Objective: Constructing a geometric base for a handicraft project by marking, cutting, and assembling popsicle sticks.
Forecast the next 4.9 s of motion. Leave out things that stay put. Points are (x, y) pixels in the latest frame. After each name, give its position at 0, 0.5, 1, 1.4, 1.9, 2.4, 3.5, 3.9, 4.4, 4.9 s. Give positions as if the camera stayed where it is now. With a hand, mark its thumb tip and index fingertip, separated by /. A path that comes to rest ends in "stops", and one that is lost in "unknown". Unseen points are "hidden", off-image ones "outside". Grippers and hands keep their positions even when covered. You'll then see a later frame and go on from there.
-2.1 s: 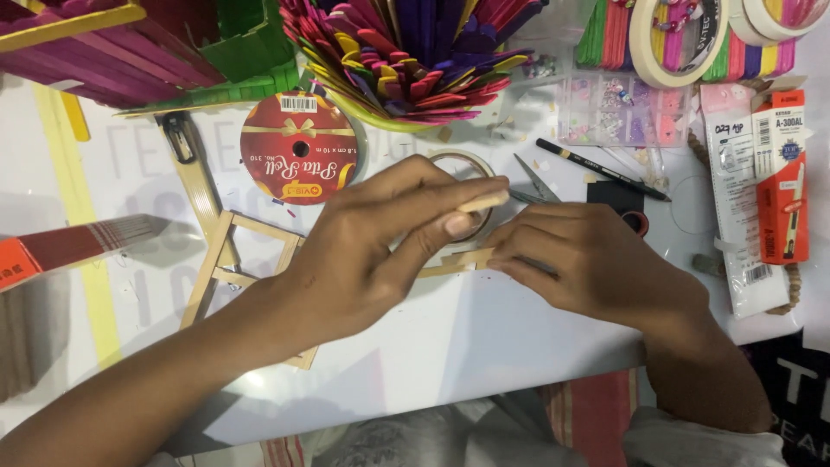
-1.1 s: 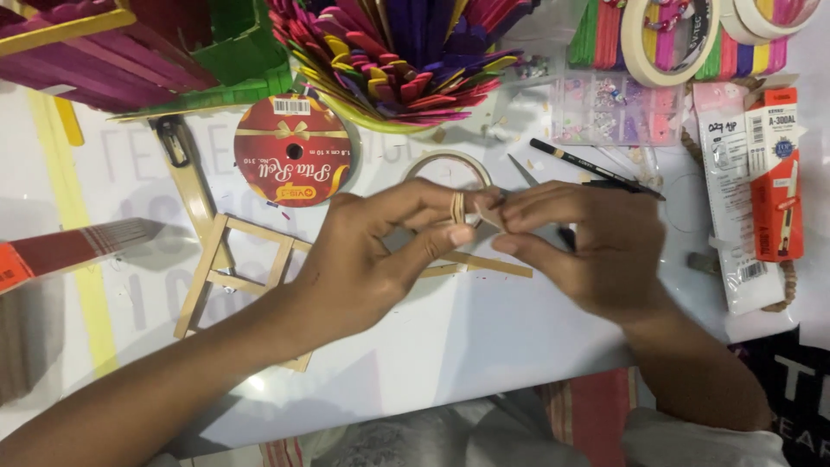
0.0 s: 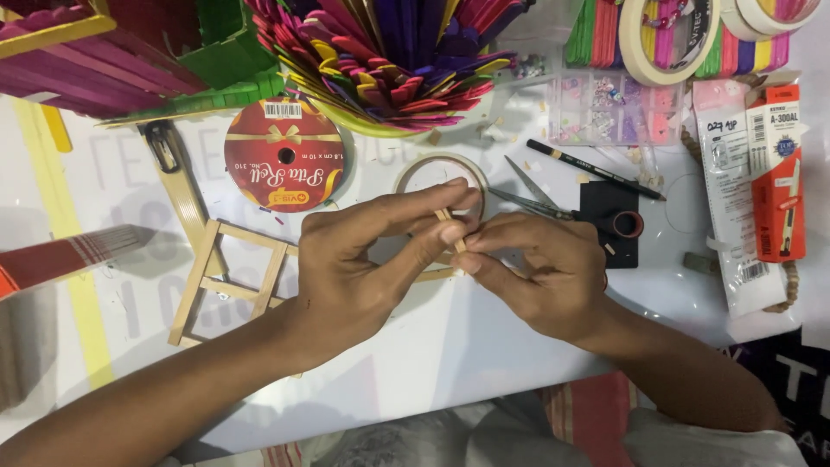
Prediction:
bundle of plain wooden popsicle sticks: (451, 231) (447, 232) (442, 243) (438, 222) (439, 217) (442, 219) (439, 225) (451, 267) (470, 302) (466, 291)
left hand: (452, 233)/(456, 189) (450, 222)/(451, 169) (452, 211)/(458, 163) (430, 194)/(431, 146) (446, 209)/(433, 140) (458, 236)/(435, 141) (448, 219)/(428, 183) (444, 267)/(437, 260) (467, 318)/(454, 308) (471, 304)/(454, 294)
right hand: (462, 260)/(474, 240) (458, 285)/(464, 241) (436, 309)/(460, 255) (446, 290)/(479, 289) (454, 277)/(474, 279) (453, 276)/(473, 275) (461, 259)/(478, 242) (471, 268)/(481, 261) (495, 315)/(489, 290) (490, 298)/(486, 276)

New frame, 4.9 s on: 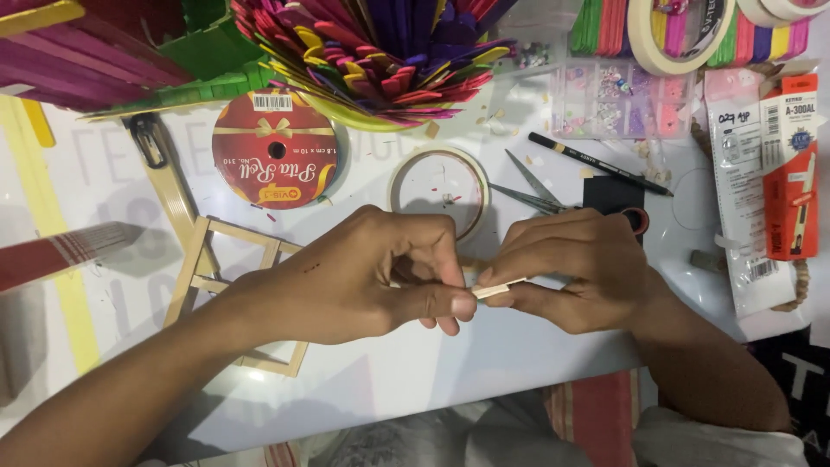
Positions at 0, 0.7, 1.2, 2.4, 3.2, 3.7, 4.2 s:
bundle of plain wooden popsicle sticks: (464, 296) (450, 277) (458, 287) (466, 360) (445, 362) stops
black scissors with red-lined handles: (569, 213) (569, 213) (589, 228) (544, 359) (543, 362) (548, 351) (547, 350)
left hand: (469, 311)/(452, 300) (470, 285)/(456, 278) (476, 296)/(490, 268) (468, 365)/(490, 358) (473, 361)/(503, 354) (474, 346)/(508, 348) (477, 355)/(507, 355)
right hand: (490, 302)/(486, 280) (641, 240)/(640, 174) (611, 270)/(608, 222) (546, 411)/(534, 322) (564, 425)/(541, 317) (561, 415)/(540, 312) (553, 414)/(523, 336)

